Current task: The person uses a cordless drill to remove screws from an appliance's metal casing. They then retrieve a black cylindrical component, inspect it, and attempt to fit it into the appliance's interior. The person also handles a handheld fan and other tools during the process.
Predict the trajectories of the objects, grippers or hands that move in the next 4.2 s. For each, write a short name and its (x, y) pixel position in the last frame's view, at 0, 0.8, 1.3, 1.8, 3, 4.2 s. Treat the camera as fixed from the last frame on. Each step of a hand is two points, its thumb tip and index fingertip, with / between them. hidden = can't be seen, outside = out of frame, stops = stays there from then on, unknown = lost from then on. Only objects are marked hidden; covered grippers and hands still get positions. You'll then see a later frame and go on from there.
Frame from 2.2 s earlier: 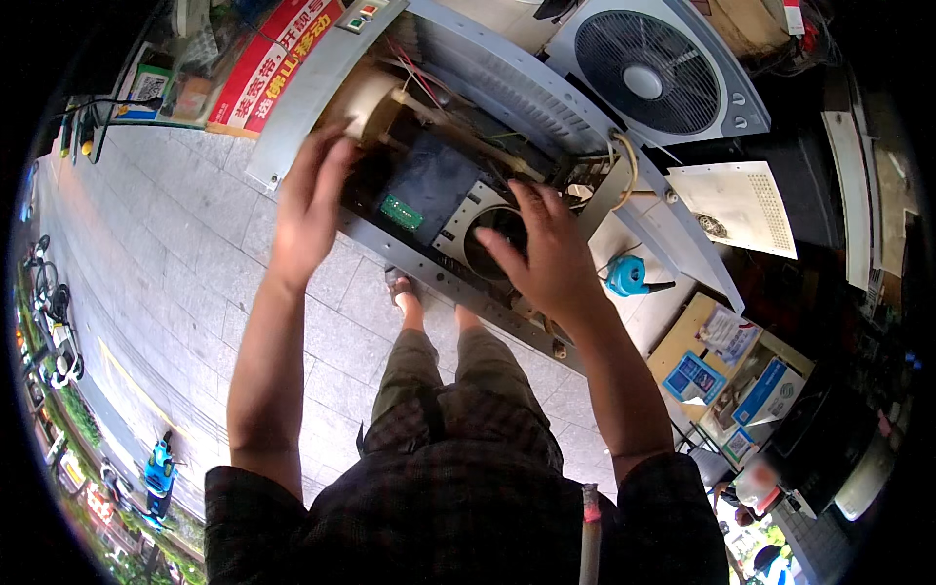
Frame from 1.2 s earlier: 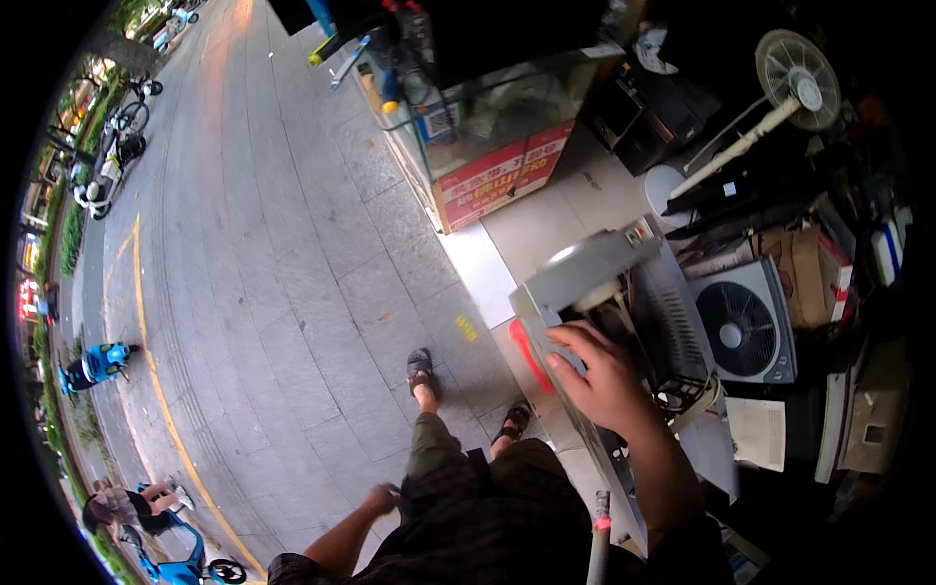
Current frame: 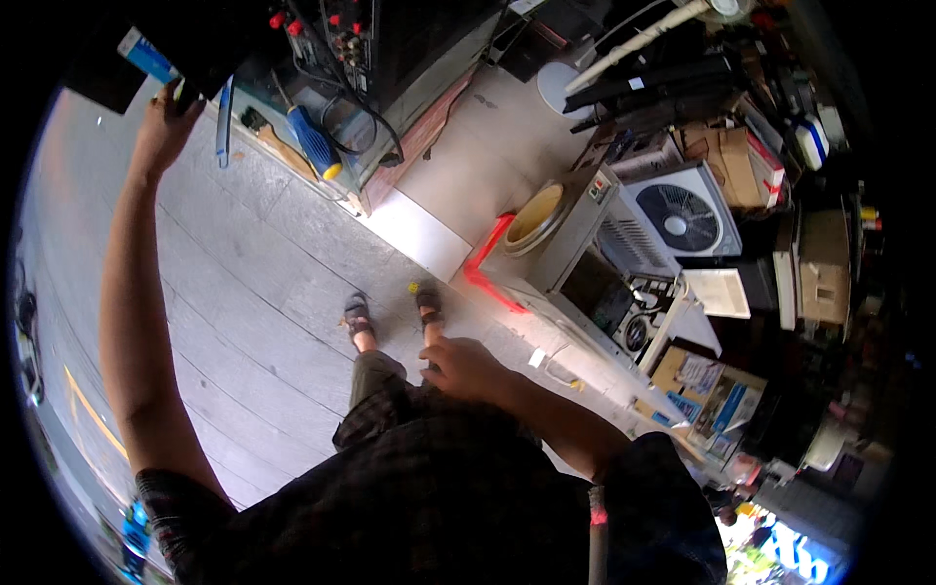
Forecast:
lime-green cordless drill: (171, 97) (146, 213) (392, 426) (598, 407) (655, 412) (701, 466)
left hand: (199, 103)/(181, 80) (168, 259)/(154, 236) (426, 415)/(418, 388) (599, 432)/(625, 400) (575, 179)/(570, 172) (588, 351)/(590, 358)
right hand: (425, 378)/(427, 363) (394, 407)/(401, 392) (433, 417)/(437, 370) (629, 387)/(601, 370) (683, 412)/(672, 395) (725, 475)/(729, 457)

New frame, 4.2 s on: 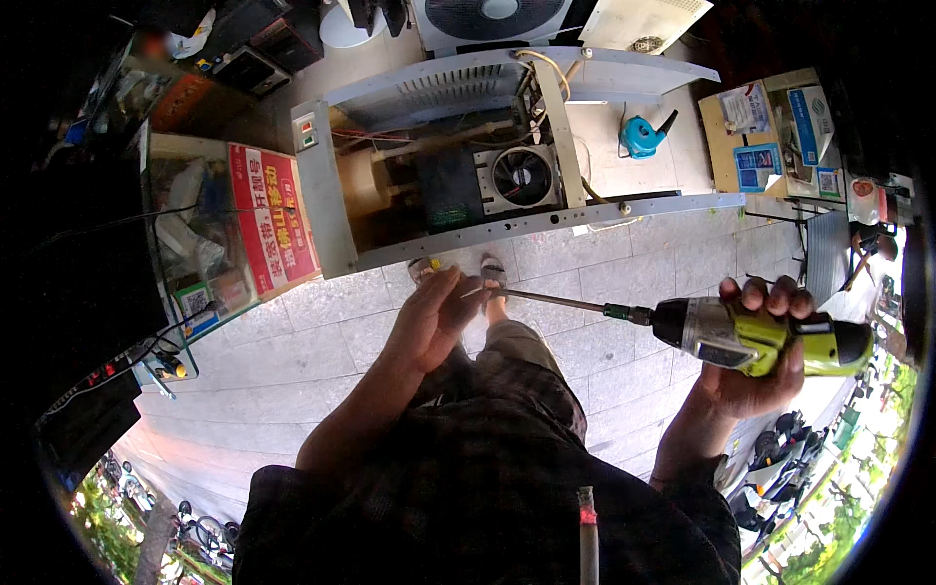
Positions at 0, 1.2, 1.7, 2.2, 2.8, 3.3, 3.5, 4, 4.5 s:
lime-green cordless drill: (753, 338) (749, 395) (736, 390) (679, 352) (695, 355) (658, 329) (659, 329) (612, 301) (538, 270)
left hand: (447, 272)/(464, 273) (450, 224)/(485, 252) (492, 165)/(480, 141) (491, 161)/(480, 136) (491, 163)/(482, 135) (496, 165)/(489, 142) (496, 165)/(488, 140) (498, 166)/(489, 142) (500, 166)/(489, 149)
right hand: (796, 365)/(797, 309) (785, 467)/(805, 418) (746, 486)/(796, 430) (703, 431)/(735, 370) (723, 404)/(760, 356) (698, 395)/(717, 326) (691, 389)/(722, 324) (640, 375)/(656, 299) (527, 365)/(558, 292)

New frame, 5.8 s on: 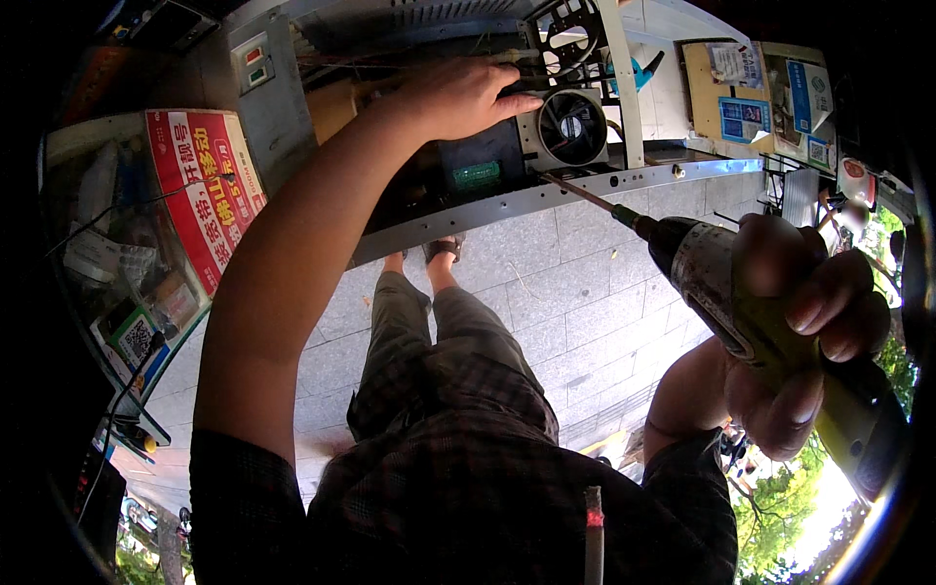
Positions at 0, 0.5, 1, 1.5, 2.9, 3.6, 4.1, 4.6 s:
lime-green cordless drill: (768, 322) (768, 321) (784, 315) (837, 330) (838, 345) (830, 374) (830, 336) (839, 332)
left hand: (534, 108)/(508, 83) (534, 108)/(507, 82) (531, 99)/(508, 83) (457, 79)/(457, 66) (442, 179)/(466, 174) (487, 175)/(512, 180) (481, 189)/(507, 187) (455, 79)/(403, 60)
right hand: (774, 427)/(831, 352) (778, 418)/(827, 347) (793, 408)/(830, 324) (852, 440)/(891, 379) (865, 401)/(880, 350) (847, 429)/(868, 383) (859, 371)/(870, 326) (856, 377)/(878, 331)

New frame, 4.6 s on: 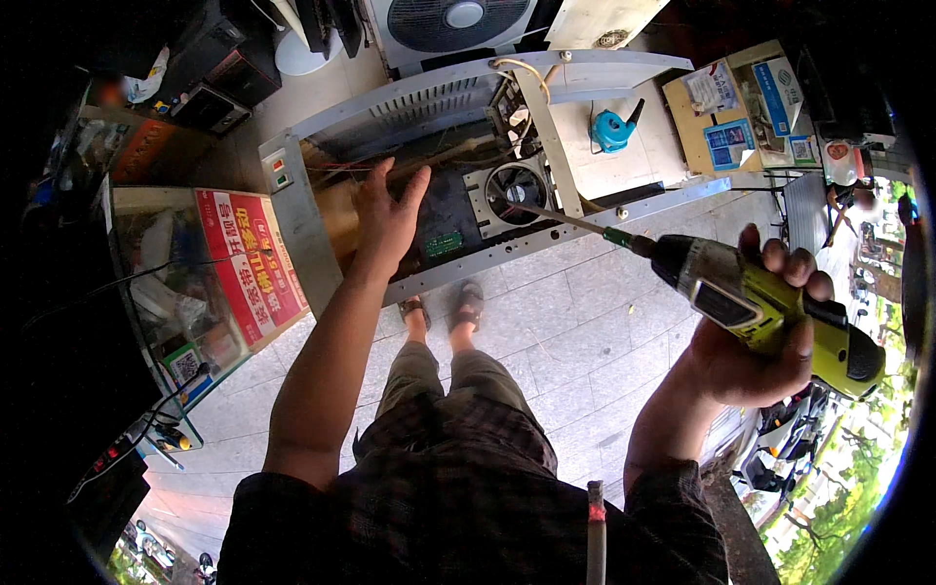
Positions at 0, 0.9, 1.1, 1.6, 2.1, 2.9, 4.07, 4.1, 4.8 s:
lime-green cordless drill: (760, 307) (685, 233) (685, 228) (645, 100) (639, 103) (638, 106) (625, 107) (624, 112) (650, 115)
left hand: (422, 174)/(390, 161) (447, 201)/(410, 171) (447, 202)/(413, 171) (443, 199)/(414, 172) (445, 198)/(417, 172) (444, 197)/(413, 171) (434, 193)/(411, 175) (432, 193)/(411, 176) (409, 189)/(410, 190)
right hand: (801, 347)/(813, 288) (697, 251)/(704, 181) (687, 231)/(702, 177) (583, 98)/(580, 52) (578, 119)/(571, 60) (573, 115)/(566, 67) (548, 116)/(531, 65) (546, 119)/(530, 70) (690, 174)/(583, 7)

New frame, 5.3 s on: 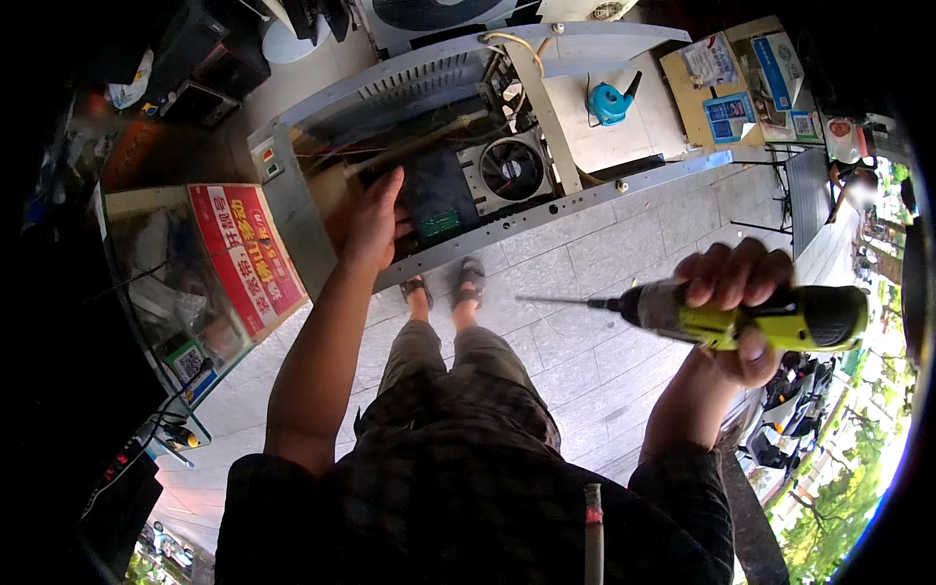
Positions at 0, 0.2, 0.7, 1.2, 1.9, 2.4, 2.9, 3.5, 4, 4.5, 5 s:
lime-green cordless drill: (739, 317) (681, 338) (517, 388) (457, 409) (346, 497) (337, 522) (331, 509) (324, 510) (310, 513) (302, 506) (309, 514)
slim blue and white box: (172, 454) (172, 454) (172, 454) (172, 454) (172, 454) (172, 454) (168, 452) (184, 453) (200, 461) (270, 490) (283, 505)
wooden-handled brush: hidden hidden hidden hidden (189, 428) (189, 428) (191, 430) (193, 432) (210, 439) (250, 467) (290, 490)
left hand: (398, 170)/(404, 171) (393, 171)/(397, 173) (476, 367)/(481, 351) (436, 408)/(449, 374) (341, 517)/(335, 492) (320, 520)/(321, 514) (309, 504)/(316, 498) (305, 497)/(310, 495) (291, 501)/(293, 491) (275, 497)/(279, 471) (282, 509)/(278, 484)
right hand: (748, 351)/(755, 297) (665, 361)/(666, 325) (515, 398)/(513, 354) (448, 433)/(423, 399) (379, 501)/(364, 478) (268, 492)/(260, 488) (190, 461)/(179, 446) (200, 455)/(187, 446) (212, 462)/(206, 447) (307, 492)/(295, 478) (246, 486)/(242, 481)

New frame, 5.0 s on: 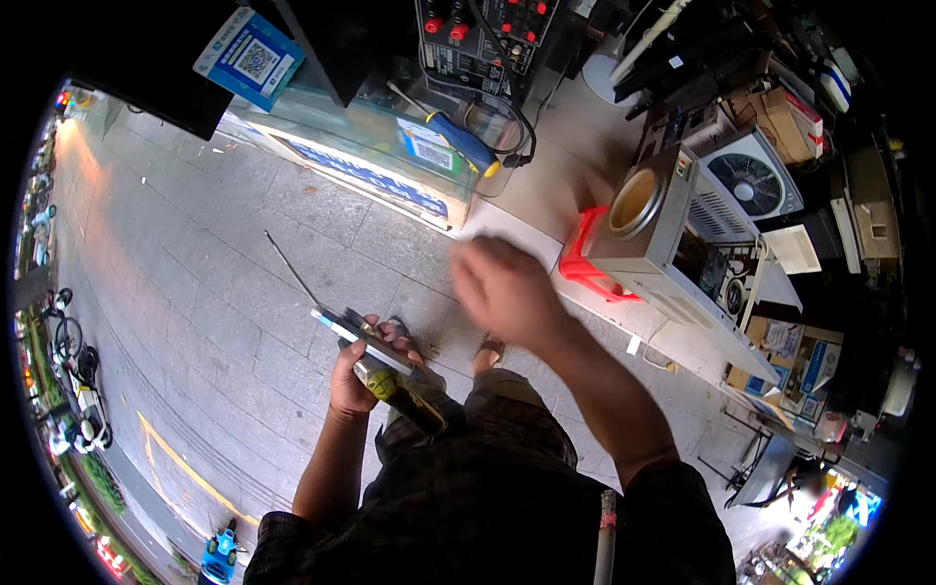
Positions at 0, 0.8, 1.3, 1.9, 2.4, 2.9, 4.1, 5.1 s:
lime-green cordless drill: (383, 380) (396, 370) (386, 389) (248, 387) (199, 366) (124, 298) (93, 179) (145, 101)
slim blue and white box: (361, 339) (386, 336) (361, 338) (249, 338) (158, 276) (130, 251) hidden (142, 29)
blue and yellow screwdriver: (462, 142) (444, 326) (396, 352) (265, 335) (164, 270) (135, 245) (99, 161) (133, 52)
wooden-handled brush: (374, 335) (426, 348) hidden hidden (180, 282) hidden hidden hidden
left hand: (358, 342)/(376, 315) (385, 334)/(402, 313) (380, 356)/(382, 345) (217, 359)/(231, 346) (181, 345)/(192, 333) (118, 280)/(127, 268) (96, 165)/(103, 156) (139, 43)/(145, 33)
right hand: (457, 273)/(463, 263) (450, 347)/(458, 318) (397, 382)/(406, 349) (274, 363)/(285, 341) (169, 284)/(174, 279) (139, 261)/(142, 245) (101, 159)/(106, 155) (139, 108)/(142, 107)

